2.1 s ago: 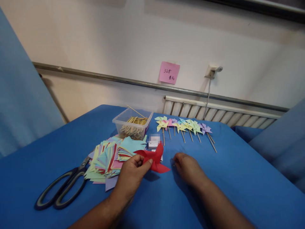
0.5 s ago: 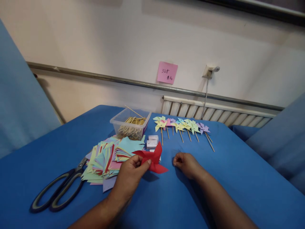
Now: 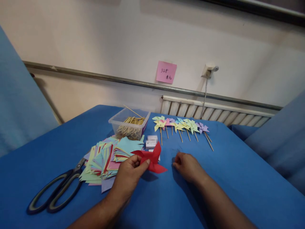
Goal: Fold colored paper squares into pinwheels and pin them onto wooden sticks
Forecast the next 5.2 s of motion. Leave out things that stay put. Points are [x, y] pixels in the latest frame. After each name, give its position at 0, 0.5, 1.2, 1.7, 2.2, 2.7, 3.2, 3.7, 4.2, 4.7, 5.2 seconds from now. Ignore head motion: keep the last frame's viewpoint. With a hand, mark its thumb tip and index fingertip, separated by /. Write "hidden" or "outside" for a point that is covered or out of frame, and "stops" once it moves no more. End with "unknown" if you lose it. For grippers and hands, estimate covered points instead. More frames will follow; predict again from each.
red paper pinwheel: [151, 159] [152, 159] [151, 158] [151, 159] [152, 159] [154, 160] [154, 162] [154, 163] [152, 164] stops
left hand: [151, 159]/[147, 164] [151, 160]/[147, 165] [151, 160]/[147, 165] [152, 160]/[147, 164] [151, 160]/[147, 164] [153, 164]/[150, 167] [155, 167]/[154, 168] [155, 168]/[154, 171] [157, 168]/[155, 172] [157, 168]/[156, 167] [156, 166]/[154, 166]
right hand: [176, 163]/[177, 165] [176, 164]/[175, 165] [179, 164]/[175, 165] [177, 164]/[178, 162] [181, 164]/[179, 165] [160, 169]/[157, 172] [160, 168]/[158, 172] [160, 167]/[159, 171] [161, 169]/[159, 174] [161, 171]/[157, 173] [160, 172]/[156, 172]

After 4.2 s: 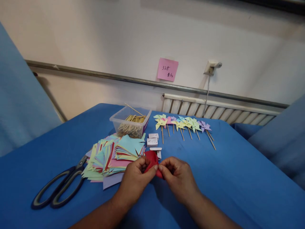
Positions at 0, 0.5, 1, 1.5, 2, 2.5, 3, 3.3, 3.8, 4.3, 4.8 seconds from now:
small metal pin: hidden hidden hidden hidden hidden hidden [161, 160] [160, 162] [157, 164] [157, 165] [160, 163]
left hand: [158, 166]/[155, 170] [158, 166]/[157, 165] [157, 164]/[155, 164] [157, 163]/[155, 164] [157, 162]/[156, 163] [156, 163]/[155, 162] [154, 164]/[154, 163] [155, 163]/[155, 163] [157, 164]/[156, 164] [157, 165]/[156, 164] [153, 161]/[153, 160]
right hand: [162, 167]/[160, 172] [162, 169]/[158, 171] [160, 170]/[156, 170] [160, 171]/[155, 170] [159, 172]/[154, 171] [161, 170]/[155, 169] [164, 162]/[162, 161] [161, 164]/[159, 163] [159, 166]/[157, 167] [160, 168]/[156, 169] [162, 164]/[160, 163]

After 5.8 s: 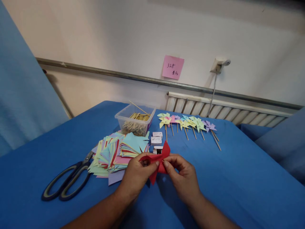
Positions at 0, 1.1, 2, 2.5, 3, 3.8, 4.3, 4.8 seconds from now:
left hand: [161, 162]/[159, 158] [156, 158]/[156, 152] [156, 157]/[158, 152] [159, 160]/[160, 157] [163, 163]/[162, 161] [163, 164]/[162, 162] [160, 159]/[161, 155] [159, 160]/[159, 154]
right hand: [166, 163]/[163, 163] [172, 162]/[170, 164] [174, 166]/[169, 153] [162, 166]/[163, 171] [164, 167]/[165, 173] [163, 167]/[165, 173] [176, 153]/[172, 153] [169, 160]/[167, 160]

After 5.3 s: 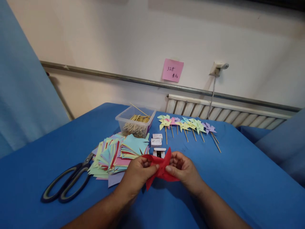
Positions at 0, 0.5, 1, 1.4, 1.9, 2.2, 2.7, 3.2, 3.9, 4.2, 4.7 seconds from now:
red paper pinwheel: [161, 167] [162, 169] [160, 164] [161, 166] [161, 166] [163, 170] [162, 171] [163, 172] [162, 174] [162, 173] [162, 169]
left hand: [163, 167]/[162, 163] [162, 170]/[163, 163] [160, 163]/[159, 159] [162, 165]/[160, 161] [160, 165]/[159, 160] [164, 169]/[161, 166] [164, 171]/[161, 168] [165, 172]/[162, 169] [165, 171]/[163, 167] [165, 170]/[163, 166] [161, 166]/[158, 163]
right hand: [166, 169]/[166, 159] [165, 172]/[161, 165] [174, 162]/[174, 145] [169, 168]/[171, 168] [169, 166]/[170, 165] [167, 170]/[169, 172] [165, 171]/[169, 173] [165, 171]/[170, 172] [165, 173]/[170, 174] [165, 173]/[170, 173] [168, 163]/[169, 150]

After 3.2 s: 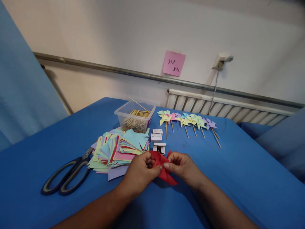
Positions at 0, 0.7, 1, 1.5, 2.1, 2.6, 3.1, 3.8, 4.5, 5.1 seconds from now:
red paper pinwheel: [162, 167] [161, 168] [161, 168] [161, 163] [161, 162] [161, 163] [156, 156] stops
left hand: [164, 167]/[162, 164] [164, 165]/[163, 161] [164, 165]/[162, 160] [161, 161]/[158, 158] [162, 161]/[159, 157] [163, 161]/[160, 156] [159, 156]/[158, 151] stops
right hand: [164, 165]/[169, 167] [164, 167]/[169, 168] [164, 167]/[169, 168] [167, 158]/[169, 145] [164, 163]/[165, 150] [163, 162]/[165, 151] [160, 166]/[161, 167] [163, 164]/[163, 168] [165, 162]/[163, 166] [164, 163]/[161, 166]

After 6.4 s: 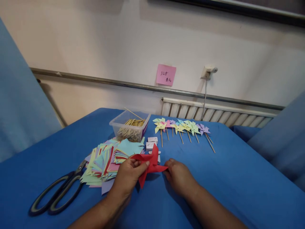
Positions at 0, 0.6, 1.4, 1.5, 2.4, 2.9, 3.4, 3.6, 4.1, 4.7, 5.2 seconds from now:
red paper pinwheel: [151, 164] [153, 166] [154, 166] [154, 166] [155, 167] [156, 168] [157, 168] [158, 168] [157, 169] stops
left hand: [152, 162]/[149, 161] [154, 164]/[152, 160] [157, 169]/[154, 165] [157, 168]/[154, 164] [158, 169]/[154, 166] [158, 170]/[155, 166] [156, 170]/[156, 167] [156, 171]/[156, 167] [156, 171]/[154, 167] [157, 170]/[155, 165] [159, 170]/[156, 165]
right hand: [167, 170]/[165, 172] [172, 168]/[168, 170] [159, 170]/[157, 172] [159, 170]/[158, 173] [159, 169]/[159, 173] [158, 170]/[160, 173] [157, 171]/[158, 161] [157, 171]/[156, 167] [159, 171]/[157, 170] [157, 170]/[156, 165] [157, 169]/[157, 164]

